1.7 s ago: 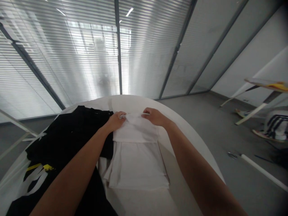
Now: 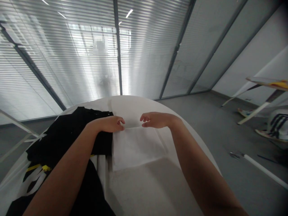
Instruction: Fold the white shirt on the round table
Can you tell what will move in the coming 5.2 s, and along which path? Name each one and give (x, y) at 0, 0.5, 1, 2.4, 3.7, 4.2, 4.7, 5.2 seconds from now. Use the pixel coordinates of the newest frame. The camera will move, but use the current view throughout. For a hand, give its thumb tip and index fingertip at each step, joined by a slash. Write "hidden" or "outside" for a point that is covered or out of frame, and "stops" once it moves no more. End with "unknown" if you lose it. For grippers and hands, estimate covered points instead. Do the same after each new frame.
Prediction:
white shirt: (137, 147) (138, 146) (136, 127) hidden (186, 136) stops
plain black garment: (76, 131) (76, 131) (76, 131) (76, 131) (76, 131) (88, 134) (57, 165) hidden
left hand: (123, 128)/(126, 127) (126, 130)/(123, 131) (121, 114)/(120, 115) (92, 167)/(92, 151) (57, 138)/(57, 130) (57, 129)/(58, 127) (30, 81)/(44, 90) unknown
right hand: (144, 126)/(140, 122) (149, 132)/(148, 131) (146, 113)/(145, 112) unknown

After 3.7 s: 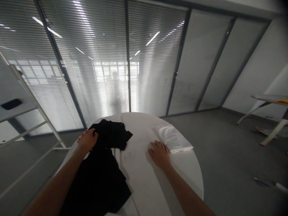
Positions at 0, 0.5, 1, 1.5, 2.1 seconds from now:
plain black garment: (110, 134) (111, 134) (114, 129) (131, 130) (122, 128)
left hand: (97, 134)/(95, 130) (96, 130)/(95, 129) (110, 108)/(110, 110) (130, 106)/(132, 109) (112, 88)/(116, 93)
right hand: (151, 150)/(152, 143) (152, 149)/(152, 143) (152, 150)/(152, 144) (138, 150)/(143, 134) (146, 141)/(145, 142)

